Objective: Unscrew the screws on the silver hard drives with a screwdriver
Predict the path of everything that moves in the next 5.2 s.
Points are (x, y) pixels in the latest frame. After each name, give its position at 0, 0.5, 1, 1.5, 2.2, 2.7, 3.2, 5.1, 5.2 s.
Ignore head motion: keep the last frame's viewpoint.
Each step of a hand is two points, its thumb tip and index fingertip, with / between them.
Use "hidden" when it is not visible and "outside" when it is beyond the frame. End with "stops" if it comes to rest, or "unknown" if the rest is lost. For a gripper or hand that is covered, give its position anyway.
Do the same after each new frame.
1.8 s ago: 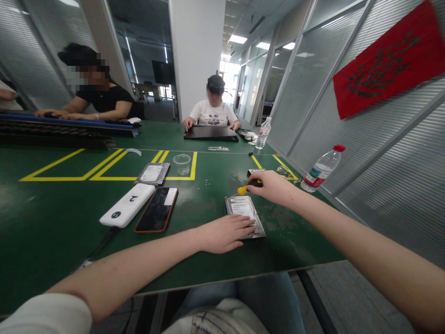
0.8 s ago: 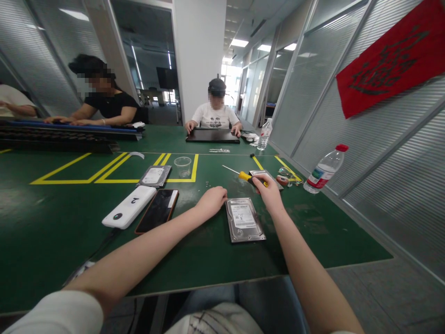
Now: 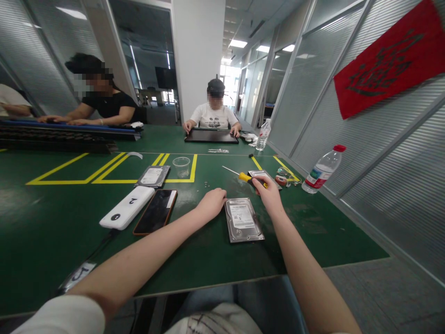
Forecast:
yellow and black screwdriver: (245, 177) (246, 177) (251, 178) (241, 183) (238, 184) (230, 181) (231, 181) (234, 204) (234, 204)
right hand: (252, 179)/(252, 179) (253, 179)/(253, 179) (259, 172)/(263, 172) (248, 174)/(250, 172) (242, 178)/(243, 172) (233, 168)/(231, 166) (231, 169)/(234, 161) (230, 184)/(234, 190) (233, 181)/(235, 184)

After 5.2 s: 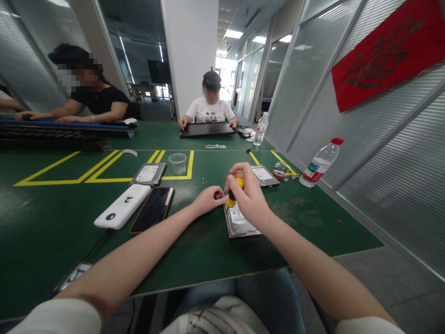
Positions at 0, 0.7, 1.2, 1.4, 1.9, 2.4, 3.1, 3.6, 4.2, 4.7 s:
yellow and black screwdriver: (232, 199) (231, 195) (231, 197) (233, 194) (231, 195) (231, 197) (275, 203) (274, 216) (239, 208) (238, 209)
silver hard drive: (241, 217) (241, 217) (241, 217) (241, 217) (241, 217) (241, 217) (242, 215) (241, 207) (234, 205) (233, 205)
left hand: (227, 200)/(224, 197) (227, 200)/(223, 198) (227, 200)/(222, 199) (227, 200)/(222, 198) (226, 200)/(222, 198) (227, 199)/(222, 199) (238, 210)/(241, 196) (238, 235)/(249, 209) (238, 230)/(247, 209) (238, 230)/(246, 208)
right hand: (229, 176)/(232, 179) (234, 170)/(237, 171) (233, 171)/(233, 175) (248, 165)/(237, 165) (247, 168)/(235, 168) (242, 173)/(238, 168) (317, 190)/(302, 181) (315, 207)/(299, 197) (253, 190)/(244, 185) (251, 191)/(243, 185)

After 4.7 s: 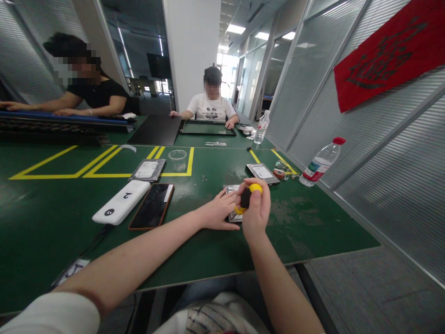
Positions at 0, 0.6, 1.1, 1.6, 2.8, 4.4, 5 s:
yellow and black screwdriver: (241, 207) (241, 205) (238, 206) (235, 206) (283, 202) (273, 204) (269, 200)
silver hard drive: (235, 203) (237, 208) (237, 208) hidden (244, 203) stops
right hand: (255, 190)/(246, 183) (254, 180)/(252, 177) (238, 186)/(240, 181) (242, 187)/(234, 183) (309, 180)/(292, 181) (275, 186)/(280, 180) (279, 181)/(268, 177)

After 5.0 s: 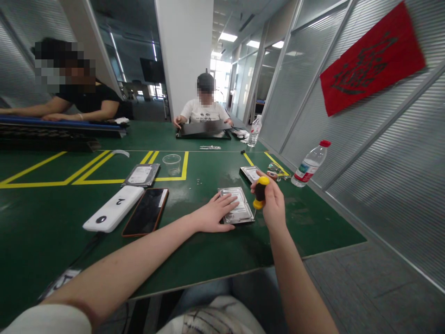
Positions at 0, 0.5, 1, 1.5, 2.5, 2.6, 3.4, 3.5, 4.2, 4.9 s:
yellow and black screwdriver: (259, 201) (237, 199) (222, 198) (222, 197) (279, 183) (273, 180) hidden hidden (230, 212) (249, 206)
silver hard drive: (236, 205) (235, 204) (235, 201) (241, 200) (310, 205) (314, 205) (302, 203) stops
silver hard drive: (252, 174) (252, 174) (252, 174) (252, 174) (252, 174) (252, 174) (251, 174) (249, 177) (230, 203) (231, 209)
left hand: (234, 229)/(242, 203) (234, 230)/(242, 204) (206, 183)/(214, 171) (214, 187)/(222, 180) (219, 189)/(225, 186) (218, 189)/(225, 186) (219, 189)/(225, 188) (219, 189)/(226, 188) (219, 190)/(225, 189) (223, 202)/(223, 185)

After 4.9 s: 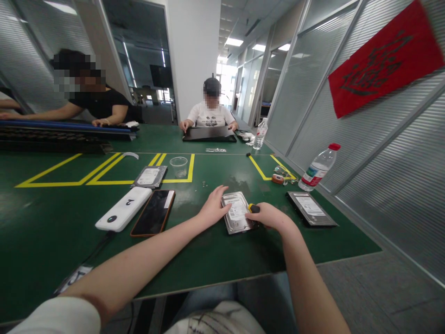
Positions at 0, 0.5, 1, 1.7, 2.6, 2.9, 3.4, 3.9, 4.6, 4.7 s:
yellow and black screwdriver: (255, 210) (255, 209) (269, 185) (257, 188) stops
left hand: (229, 205)/(229, 188) (226, 198)/(228, 185) (195, 191)/(196, 191) (216, 196)/(215, 196) (219, 193)/(217, 194) (221, 194)/(218, 196) stops
right hand: (245, 216)/(253, 219) (245, 215)/(253, 217) (277, 159)/(267, 175) (274, 166)/(260, 181) (270, 168)/(257, 182) stops

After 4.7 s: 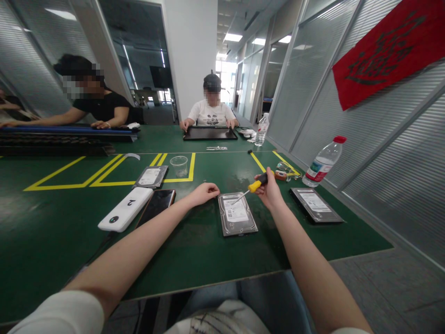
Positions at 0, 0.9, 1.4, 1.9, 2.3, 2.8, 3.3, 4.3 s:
yellow and black screwdriver: (254, 186) (253, 185) (256, 175) (245, 157) (232, 172) (227, 176) (226, 178) (220, 173)
left hand: (221, 194)/(219, 196) (220, 194)/(218, 196) (218, 183)/(217, 188) (241, 245)/(247, 219) (236, 239)/(246, 218) stops
right hand: (270, 164)/(258, 179) (272, 163)/(259, 179) (277, 163)/(265, 173) (243, 150)/(251, 148) (234, 162)/(240, 160) (226, 167)/(232, 165) (224, 168)/(230, 165) (223, 151)/(216, 152)

